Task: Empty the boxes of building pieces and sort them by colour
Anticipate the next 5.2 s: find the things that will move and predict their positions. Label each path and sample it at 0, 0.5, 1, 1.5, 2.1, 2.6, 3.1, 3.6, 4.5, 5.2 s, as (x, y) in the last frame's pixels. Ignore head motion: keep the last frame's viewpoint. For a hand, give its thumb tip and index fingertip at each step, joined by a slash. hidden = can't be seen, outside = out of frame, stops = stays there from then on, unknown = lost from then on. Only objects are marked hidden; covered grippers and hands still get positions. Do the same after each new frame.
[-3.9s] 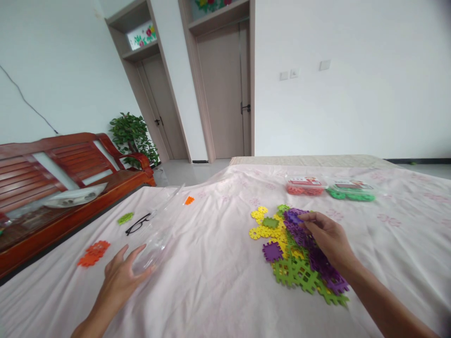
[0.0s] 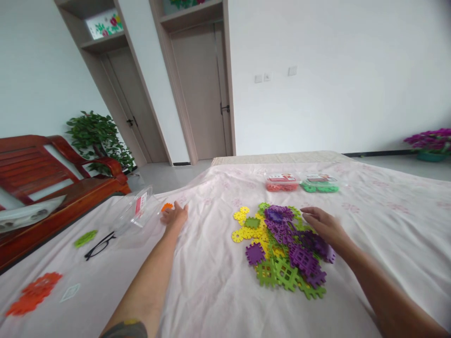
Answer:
small orange building piece: (167, 207) (242, 215) (252, 218) (252, 218) (252, 218) hidden hidden hidden hidden hidden
pile of colourful building pieces: (282, 247) (275, 253) (278, 256) (275, 246) (271, 231) (283, 252) stops
clear plastic box for orange pieces: (281, 183) (281, 183) (281, 183) (281, 183) (281, 185) (248, 206) (236, 209) (238, 211) (248, 214) (253, 222)
left hand: (186, 205)/(175, 205) (242, 218)/(240, 210) (240, 224)/(241, 215) outside/(337, 312) (288, 263)/(290, 244) (239, 213)/(225, 199) (227, 205)/(232, 199) (236, 208)/(235, 200) (258, 230)/(232, 197) (256, 234)/(268, 228)
right hand: (304, 215)/(302, 212) (288, 214)/(279, 209) (288, 215)/(276, 215) (298, 205)/(293, 193) (289, 187)/(285, 187) (263, 210)/(260, 210) (254, 223)/(252, 219) (258, 222)/(254, 222) (267, 207)/(260, 206) (269, 205)/(277, 217)

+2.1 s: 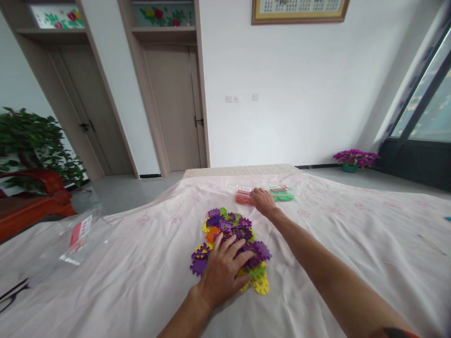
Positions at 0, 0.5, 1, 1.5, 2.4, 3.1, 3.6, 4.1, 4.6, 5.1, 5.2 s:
pile of colourful building pieces: (231, 248) (233, 276) stops
clear plastic box for orange pieces: (247, 196) (215, 221) (202, 226) (203, 227) (213, 230) (219, 238) (218, 237) (218, 238) (216, 229) (211, 230) (208, 228)
left hand: (252, 278)/(254, 256) (205, 230)/(192, 215) (192, 222)/(198, 215) (201, 224)/(202, 215) (224, 246)/(197, 213) (222, 251)/(232, 243) (219, 250)/(230, 241) (221, 252)/(231, 241) (208, 240)/(213, 224) (195, 222)/(180, 213) (193, 219)/(191, 213)
right hand: (254, 197)/(251, 198) (228, 224)/(226, 224) (220, 239)/(218, 235) (223, 238)/(219, 238) (230, 222)/(225, 220) (233, 219)/(242, 230) (236, 220)/(244, 233) (239, 221)/(242, 232) (228, 221)/(228, 212) (232, 223)/(230, 224) (233, 223)/(230, 224)

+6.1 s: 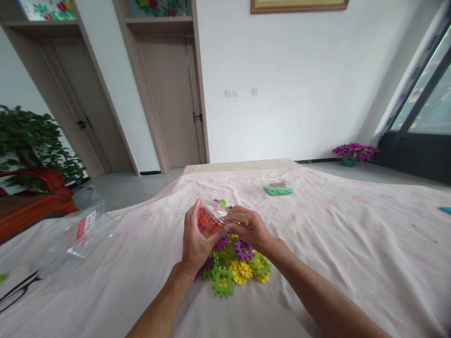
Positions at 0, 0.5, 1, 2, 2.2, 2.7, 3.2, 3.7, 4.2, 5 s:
clear plastic box for orange pieces: (211, 219) (212, 221) (213, 219) (226, 210) (225, 202) (216, 217) (200, 237) (191, 232) (198, 237) (143, 220)
left hand: (222, 228)/(198, 201) (221, 229)/(199, 203) (224, 233)/(192, 205) (224, 225)/(222, 190) (221, 218)/(218, 181) (202, 239)/(179, 216) (188, 258)/(181, 232) (186, 252)/(188, 243) (185, 254)/(187, 236) (155, 221)/(154, 215)
right hand: (224, 226)/(220, 223) (228, 222)/(220, 216) (230, 219)/(224, 219) (251, 208)/(246, 207) (254, 204)/(249, 206) (242, 208)/(241, 211) (221, 228)/(229, 234) (217, 249)/(217, 244) (222, 224)/(210, 217) (234, 221)/(224, 220)

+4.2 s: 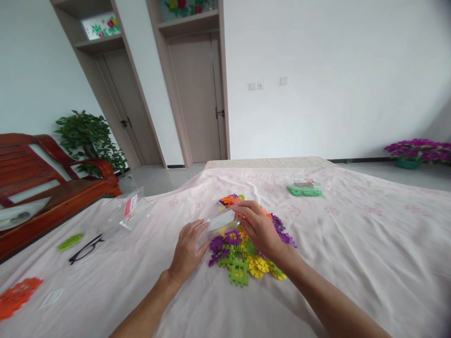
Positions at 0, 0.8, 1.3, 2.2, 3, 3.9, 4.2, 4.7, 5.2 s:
clear plastic box for orange pieces: (218, 226) (171, 207) (168, 204) (176, 204) stops
clear plastic box for green pieces: (304, 189) (304, 189) (304, 189) (304, 189) (269, 194) (243, 215) (242, 217) (246, 219) (249, 219)
left hand: (206, 240)/(208, 224) (181, 209)/(180, 204) (177, 209)/(173, 200) (241, 233)/(238, 219) (246, 225)/(233, 205) (250, 232)/(238, 207) (255, 232)/(227, 202) (252, 229)/(234, 197) (253, 229)/(235, 198)
right hand: (241, 217)/(230, 210) (253, 217)/(243, 215) (276, 207)/(267, 204) (301, 198)/(298, 187) (283, 188)/(282, 188) (245, 225)/(243, 218) (254, 220)/(250, 217) (256, 215)/(254, 217) (263, 207)/(264, 211)

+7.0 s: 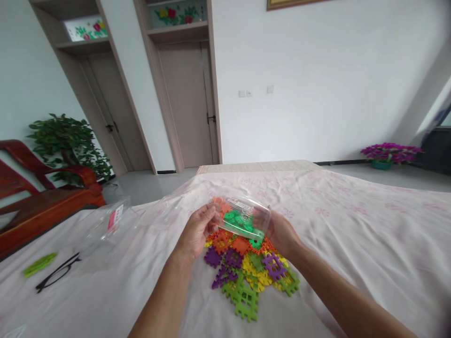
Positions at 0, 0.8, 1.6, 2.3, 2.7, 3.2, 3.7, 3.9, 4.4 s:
pile of colourful building pieces: (247, 261) (247, 261) (247, 261) (247, 261) (247, 261) (247, 254) (249, 264) (244, 260) (235, 255)
clear plastic box for green pieces: (241, 218) (229, 214) (213, 214) (159, 203) (158, 205) (155, 209) stops
left hand: (216, 208)/(219, 209) (207, 231)/(216, 231) (199, 222)/(203, 223) (153, 211)/(158, 210) (146, 218)/(155, 209) (220, 267)/(216, 235) (232, 236)/(231, 220) (223, 242)/(223, 229) (226, 259)/(221, 238)
right hand: (262, 210)/(259, 214) (255, 194)/(255, 193) (236, 183)/(233, 187) (247, 215)/(243, 208) (246, 217)/(243, 213) (266, 219)/(265, 215) (254, 212)/(250, 207) (270, 229)/(269, 218) (281, 260)/(277, 247)

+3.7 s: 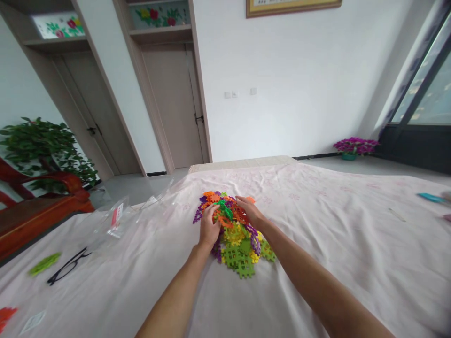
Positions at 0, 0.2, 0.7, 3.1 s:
pile of colourful building pieces: (233, 231) (230, 230) (223, 228) (227, 217)
left hand: (222, 219)/(221, 207) (215, 224)/(215, 216) (218, 236)/(213, 222) (225, 190)/(235, 200)
right hand: (238, 198)/(236, 196) (251, 210)/(251, 203) (259, 232)/(257, 225) (223, 207)/(226, 197)

